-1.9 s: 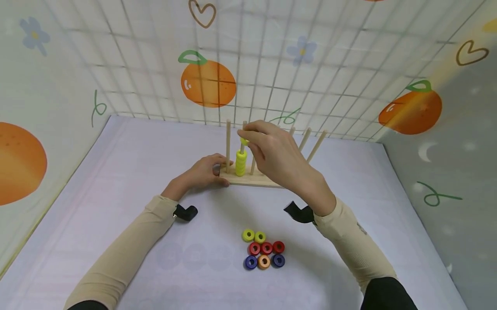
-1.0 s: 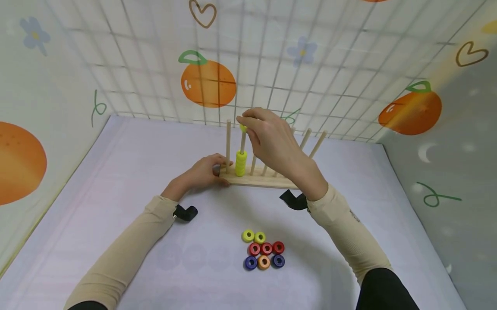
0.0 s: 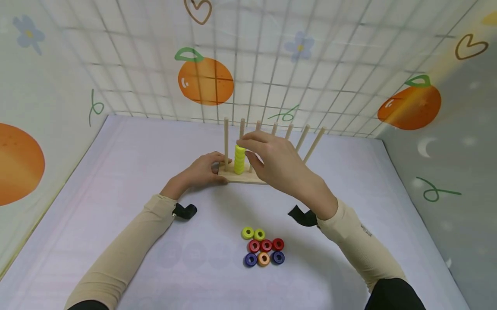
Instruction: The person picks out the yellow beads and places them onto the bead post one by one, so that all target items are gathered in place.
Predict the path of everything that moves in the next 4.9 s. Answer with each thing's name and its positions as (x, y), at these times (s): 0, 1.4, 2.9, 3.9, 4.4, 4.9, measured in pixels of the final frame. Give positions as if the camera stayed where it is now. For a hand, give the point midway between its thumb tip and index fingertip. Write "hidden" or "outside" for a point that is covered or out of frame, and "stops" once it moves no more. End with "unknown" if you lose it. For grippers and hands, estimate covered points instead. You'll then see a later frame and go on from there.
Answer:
yellow bead: (259, 234) (259, 234) (256, 231) (263, 218) (264, 211) (263, 206)
right hand: (242, 149) (254, 229) (252, 232) (257, 219) (258, 211) (258, 206)

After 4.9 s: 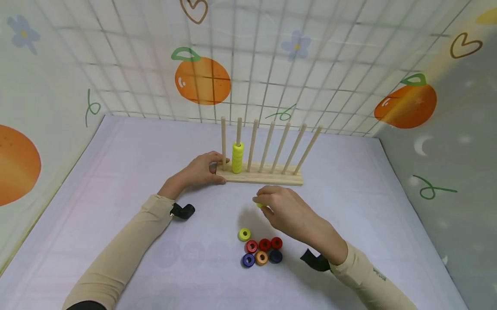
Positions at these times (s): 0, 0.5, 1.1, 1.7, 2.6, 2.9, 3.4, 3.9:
yellow bead: (260, 205) (262, 200) (261, 190) (258, 182) (249, 170) (249, 166) (245, 158) (240, 151)
right hand: (256, 205) (257, 199) (256, 190) (254, 181) (246, 168) (245, 163) (243, 156) (239, 149)

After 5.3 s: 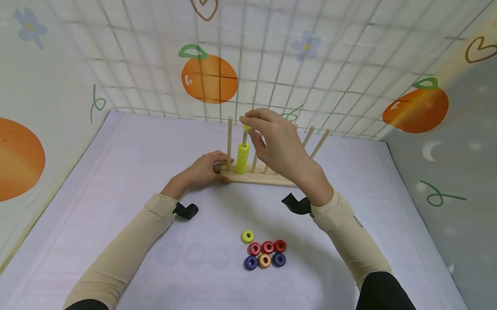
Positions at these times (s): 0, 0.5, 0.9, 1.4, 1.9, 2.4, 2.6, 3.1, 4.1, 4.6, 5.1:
yellow bead: (247, 127) (246, 122) (243, 123) (244, 141) stops
yellow bead: (247, 237) (247, 237) (247, 237) (247, 237) (247, 237) (247, 237) (247, 237) (248, 237) (246, 233) (247, 229) (252, 223)
right hand: (245, 126) (244, 120) (242, 118) (243, 140) (240, 178) (239, 208) (240, 217) (241, 240) (242, 235) (244, 229) (247, 223)

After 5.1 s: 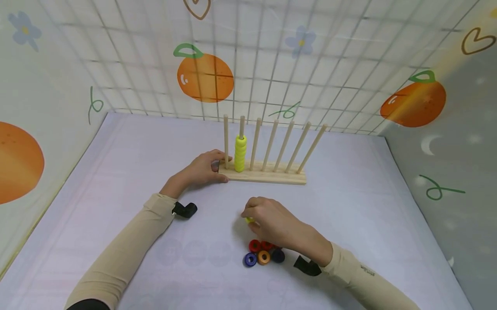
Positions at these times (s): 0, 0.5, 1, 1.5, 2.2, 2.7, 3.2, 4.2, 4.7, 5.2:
yellow bead: (249, 220) (253, 212) (253, 205) (252, 200) (252, 200) (251, 200) (250, 194) (245, 167) (240, 159) (238, 152)
right hand: (244, 221) (248, 214) (247, 206) (247, 200) (247, 200) (247, 199) (245, 192) (235, 173) (232, 166) (230, 159)

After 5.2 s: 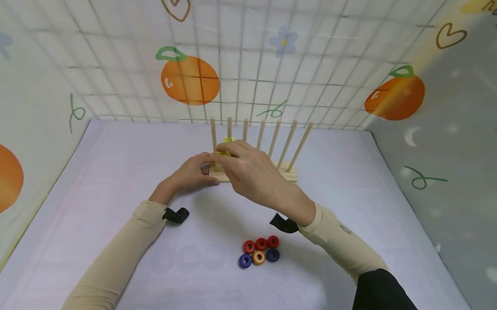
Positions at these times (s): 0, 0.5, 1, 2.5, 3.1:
yellow bead: (224, 153) (223, 147) (223, 140) (231, 114) (226, 131)
right hand: (218, 161) (218, 154) (218, 146) (222, 119) (223, 120)

